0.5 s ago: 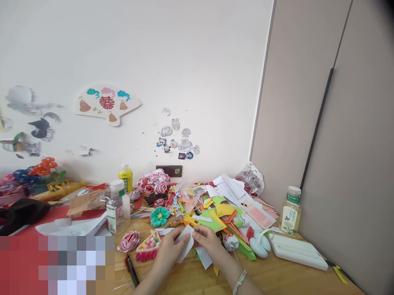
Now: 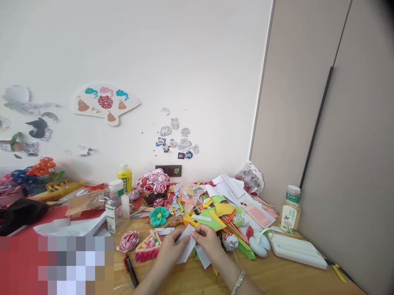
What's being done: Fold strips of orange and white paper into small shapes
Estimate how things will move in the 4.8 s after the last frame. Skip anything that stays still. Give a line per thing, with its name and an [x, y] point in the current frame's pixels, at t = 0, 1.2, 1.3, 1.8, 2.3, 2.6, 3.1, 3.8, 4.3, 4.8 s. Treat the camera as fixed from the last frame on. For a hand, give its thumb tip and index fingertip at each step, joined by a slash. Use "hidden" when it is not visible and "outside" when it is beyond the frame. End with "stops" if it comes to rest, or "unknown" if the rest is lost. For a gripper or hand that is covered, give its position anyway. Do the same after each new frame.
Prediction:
small folded white paper: [186, 243] [185, 244] [185, 244] [185, 245] [186, 246] [184, 246] [184, 249] [188, 253] [191, 255] [190, 257]
right hand: [192, 232]/[194, 237] [193, 232]/[194, 236] [193, 232]/[195, 236] [192, 234]/[195, 239] [195, 231]/[196, 241] [193, 233]/[195, 245] [194, 232]/[196, 244] stops

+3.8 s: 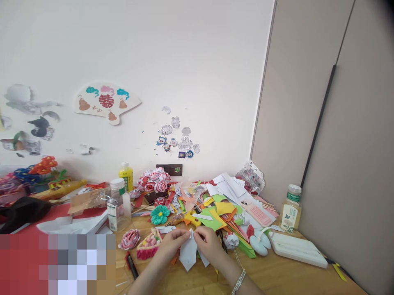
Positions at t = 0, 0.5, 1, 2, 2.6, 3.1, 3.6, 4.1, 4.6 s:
small folded white paper: [188, 251] [192, 253] [191, 256] [192, 259] [189, 229] [190, 229] [191, 229] [190, 235] [191, 237]
left hand: [192, 232]/[193, 237] [193, 234]/[192, 240] [193, 235]/[191, 242] [194, 235]/[186, 245] [185, 226]/[180, 228] [186, 227]/[186, 221] [185, 227]/[187, 222] [186, 223]/[186, 230] [189, 228]/[189, 232]
right hand: [195, 232]/[197, 243] [196, 232]/[198, 242] [196, 236]/[199, 242] [194, 238]/[198, 248] [199, 224]/[196, 226] [200, 225]/[196, 221] [201, 225]/[196, 221] [198, 228]/[194, 227] [195, 229]/[192, 234]

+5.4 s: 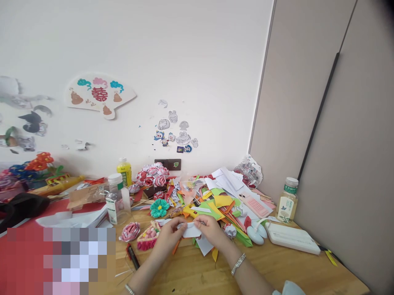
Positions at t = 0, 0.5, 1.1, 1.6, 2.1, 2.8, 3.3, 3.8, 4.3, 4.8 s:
small folded white paper: [191, 230] [191, 236] [191, 234] [189, 231] [189, 240] [187, 219] [189, 225] [189, 224] [189, 228] [188, 230]
left hand: [188, 224]/[189, 227] [189, 227]/[189, 232] [189, 226]/[188, 233] [188, 225]/[187, 233] [189, 234]/[189, 239] [189, 224]/[187, 222] [187, 224]/[186, 221] [186, 223]/[187, 221] [188, 223]/[186, 230] [188, 226]/[188, 228]
right hand: [195, 222]/[193, 227] [191, 228]/[191, 232] [195, 224]/[191, 224] [197, 220]/[194, 217] [193, 227]/[190, 223] [191, 224]/[190, 223] [195, 220]/[191, 221] [197, 219]/[193, 218] [195, 222]/[192, 222] [193, 225]/[192, 229]

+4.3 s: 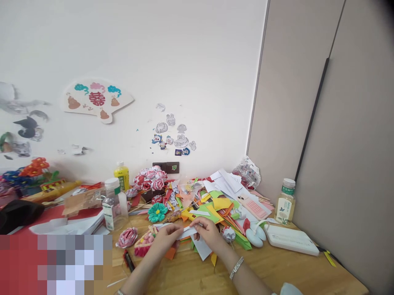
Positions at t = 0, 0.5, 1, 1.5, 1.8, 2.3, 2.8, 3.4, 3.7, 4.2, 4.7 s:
left hand: [186, 227]/[184, 235] [186, 230]/[186, 232] [187, 228]/[186, 235] [188, 231]/[187, 237] [187, 230]/[185, 237] [185, 227]/[182, 233] [185, 232]/[184, 232] [186, 236]/[185, 233] [183, 228]/[181, 228] [186, 225]/[181, 232] [182, 221]/[180, 231]
right hand: [194, 225]/[191, 226] [191, 229]/[190, 233] [191, 230]/[190, 233] [190, 233]/[190, 237] [190, 231]/[187, 235] [193, 227]/[187, 222] [191, 232]/[187, 227] [192, 236]/[186, 231] [187, 238]/[184, 230] [188, 233]/[184, 235] [188, 231]/[188, 240]

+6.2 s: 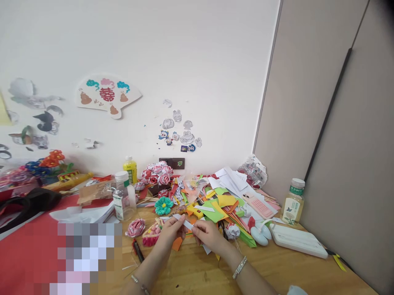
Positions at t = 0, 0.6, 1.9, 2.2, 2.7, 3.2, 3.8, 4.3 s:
small folded white paper: [186, 223] [206, 204] stops
long white paper strip: hidden hidden [202, 234] [201, 234] [196, 232] [194, 234] [194, 239] [194, 240]
left hand: [188, 215]/[187, 226] [173, 208]/[179, 216] [179, 211]/[184, 221] [192, 218]/[194, 221] [200, 226]/[202, 215] [199, 226]/[200, 218] [200, 230]/[199, 227] [201, 230]/[198, 227]
right hand: [193, 227]/[195, 238] [211, 213]/[212, 201] [203, 223]/[199, 216] [203, 222]/[200, 211] [199, 223]/[199, 208] [197, 220]/[197, 216] [198, 220]/[198, 223] [197, 220]/[198, 224]

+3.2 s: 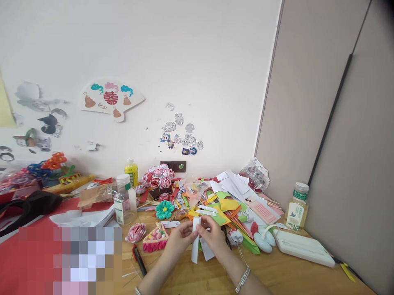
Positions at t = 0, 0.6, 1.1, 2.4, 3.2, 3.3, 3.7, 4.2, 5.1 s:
long white paper strip: [196, 239] [196, 245] [196, 245] [195, 246] [197, 238] [199, 237] [201, 233] [203, 230] [196, 249]
left hand: [201, 231]/[202, 222] [202, 236]/[201, 232] [203, 235]/[200, 232] [202, 235]/[200, 233] [202, 235]/[196, 238] [202, 236]/[196, 239] [204, 239]/[199, 241] [204, 238]/[197, 242] [200, 231]/[197, 245]
right hand: [199, 225]/[199, 221] [200, 225]/[200, 228] [199, 225]/[200, 229] [200, 225]/[201, 229] [205, 219]/[206, 225] [206, 218]/[206, 224] [209, 215]/[209, 221] unknown

